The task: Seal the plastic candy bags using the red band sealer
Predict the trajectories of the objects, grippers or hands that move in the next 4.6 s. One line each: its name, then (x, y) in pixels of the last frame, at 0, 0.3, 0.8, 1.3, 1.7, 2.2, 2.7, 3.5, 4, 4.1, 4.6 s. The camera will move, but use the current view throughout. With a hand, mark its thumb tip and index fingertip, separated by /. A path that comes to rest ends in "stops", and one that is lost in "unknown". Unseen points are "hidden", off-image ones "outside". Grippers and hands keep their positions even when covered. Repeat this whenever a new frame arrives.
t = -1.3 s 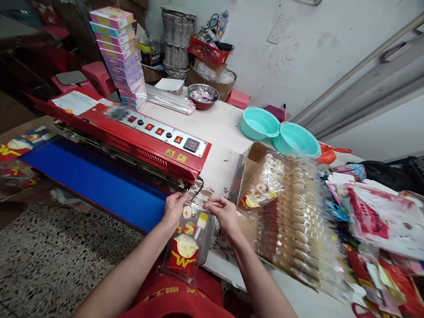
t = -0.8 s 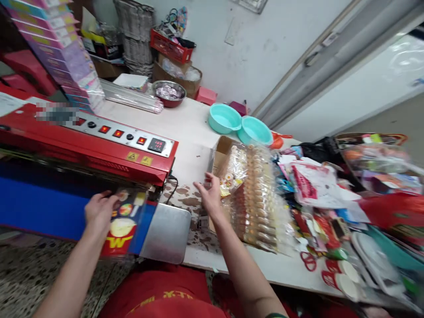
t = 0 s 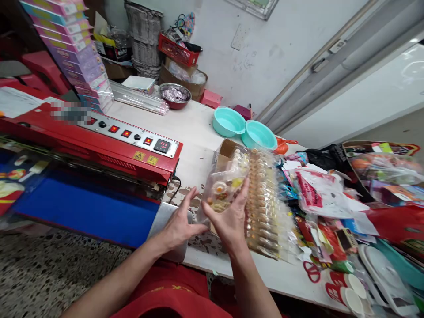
clear candy bag with red fries design: (221, 194) (183, 225) (154, 247) (139, 233) (102, 209) (38, 206) (38, 206) hidden hidden hidden hidden
clear candy bag with red fries design: hidden (220, 185) (220, 185) (220, 185) (229, 182) (246, 192) (209, 256) (157, 232) (114, 212) (93, 208) (93, 208)
clear candy bag with red fries design: hidden hidden hidden hidden hidden hidden (231, 180) (231, 180) (231, 180) (231, 181) (197, 211)
left hand: (203, 221)/(195, 191) (184, 228)/(184, 209) (163, 196)/(161, 198) (150, 195)/(145, 193) (109, 186)/(89, 179) (212, 215)/(196, 192) (195, 233)/(191, 211) (160, 194)/(155, 195) (119, 189)/(98, 184) (144, 196)/(130, 187) (203, 205)/(195, 189)
right hand: (204, 200)/(248, 179) (201, 197)/(209, 182) (174, 205)/(177, 203) (165, 192)/(172, 188) (223, 182)/(249, 184) (217, 202)/(249, 182) (206, 204)/(205, 204) (170, 193)/(176, 188) (221, 183)/(245, 184) (222, 187)/(246, 185) (203, 210)/(229, 183)

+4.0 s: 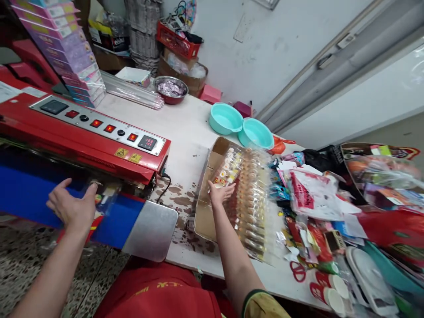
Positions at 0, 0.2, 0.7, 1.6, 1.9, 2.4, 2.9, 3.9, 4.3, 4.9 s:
clear candy bag with red fries design: (91, 210) (64, 206) (64, 206) hidden hidden hidden hidden hidden hidden hidden
clear candy bag with red fries design: (222, 179) (222, 180) (178, 213) (144, 243) (148, 247) (145, 246) (141, 250) (135, 258) (127, 250) hidden
left hand: (100, 186)/(77, 180) (124, 194)/(108, 185) (182, 206)/(178, 188) (162, 212)/(159, 216) (161, 218)/(162, 218) (152, 217)/(144, 204) (152, 213)/(148, 207) (152, 202)/(152, 201) (146, 190)/(143, 196) unknown
right hand: (211, 182)/(235, 184) (212, 186)/(236, 185) (183, 211)/(214, 184) (168, 213)/(170, 213) (169, 212)/(170, 212) (172, 208)/(174, 211) (169, 208)/(171, 211) (164, 209)/(167, 207) (158, 204)/(163, 199) (187, 176)/(198, 173)

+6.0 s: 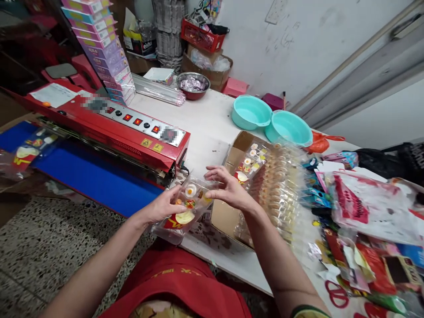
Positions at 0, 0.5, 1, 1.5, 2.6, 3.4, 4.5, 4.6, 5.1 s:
clear candy bag with red fries design: (185, 209) (162, 211) (162, 213) (158, 216) (135, 201) (72, 158) hidden hidden hidden
clear candy bag with red fries design: (246, 169) (246, 169) (246, 169) (246, 169) (246, 169) (235, 177) (162, 220) (159, 219) (139, 202)
left hand: (188, 208)/(192, 191) (166, 210)/(168, 197) (164, 209)/(166, 199) (163, 208)/(165, 199) (139, 176)/(135, 173) (205, 191)/(198, 177) (169, 182)/(166, 183) (168, 179)/(164, 181) (140, 175)/(135, 174)
right hand: (206, 195)/(208, 177) (194, 202)/(197, 198) (188, 193)/(194, 194) (181, 188)/(185, 190) (196, 167)/(203, 165) (218, 190)/(253, 175) (177, 187)/(183, 187) (177, 185)/(183, 184) (198, 164)/(206, 162)

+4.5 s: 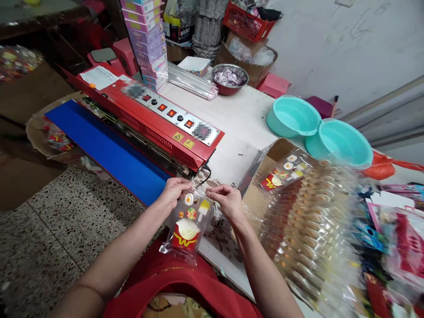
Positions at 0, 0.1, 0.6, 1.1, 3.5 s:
clear candy bag with red fries design: (189, 225) (186, 222) (164, 197) (137, 156) hidden
clear candy bag with red fries design: (280, 176) (280, 176) (280, 176) (289, 173) (136, 151)
left hand: (196, 182)/(191, 183) (195, 179)/(190, 180) (166, 168)/(161, 167) (182, 180)/(175, 171) (169, 179)/(159, 172)
right hand: (206, 191)/(210, 191) (205, 188)/(210, 188) (230, 169)/(237, 168) (267, 179)/(300, 186) (266, 172)/(294, 176)

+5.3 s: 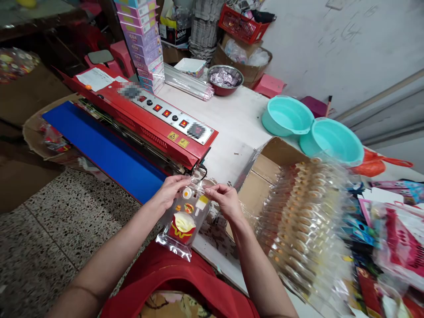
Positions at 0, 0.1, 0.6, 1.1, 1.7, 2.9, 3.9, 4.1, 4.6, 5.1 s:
clear candy bag with red fries design: (185, 218) (184, 217) (176, 209) (139, 178) hidden hidden hidden hidden hidden hidden
clear candy bag with red fries design: hidden hidden hidden hidden (328, 308) (206, 238) hidden hidden hidden hidden
clear candy bag with red fries design: hidden hidden hidden hidden hidden hidden (289, 274) (289, 274) (318, 298) (232, 241)
left hand: (194, 179)/(192, 179) (193, 179)/(190, 180) (183, 176)/(177, 174) (140, 154)/(131, 150) (254, 255)/(262, 245) (224, 190)/(215, 194) unknown
right hand: (205, 189)/(207, 192) (204, 189)/(206, 191) (195, 177)/(200, 176) (209, 187)/(213, 184) (310, 317)/outside (237, 210)/(239, 207) (341, 284)/(345, 279) outside outside (267, 222)/(266, 219)

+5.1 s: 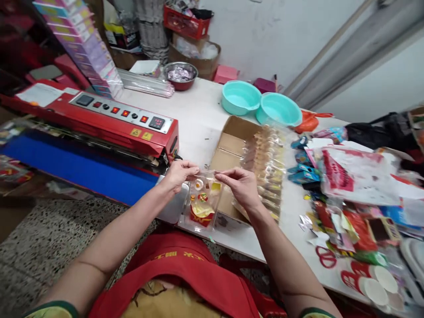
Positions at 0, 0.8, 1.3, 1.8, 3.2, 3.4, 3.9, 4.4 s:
clear candy bag with red fries design: (202, 203) (148, 194) hidden hidden hidden hidden hidden hidden
clear candy bag with red fries design: hidden hidden (260, 213) (272, 220) (153, 198) (152, 198) (151, 198) (150, 201)
left hand: (204, 169)/(198, 170) (146, 165)/(141, 166) (214, 208)/(218, 192) (262, 221)/(266, 220) (160, 191)/(161, 181) (160, 192)/(160, 177) (166, 192)/(168, 188) (169, 188)/(167, 188)
right hand: (216, 175)/(219, 175) (161, 159)/(170, 159) (247, 231)/(258, 225) (288, 243)/(291, 243) (180, 178)/(184, 181) (176, 180)/(181, 184) (174, 187)/(176, 186) (169, 190)/(170, 187)

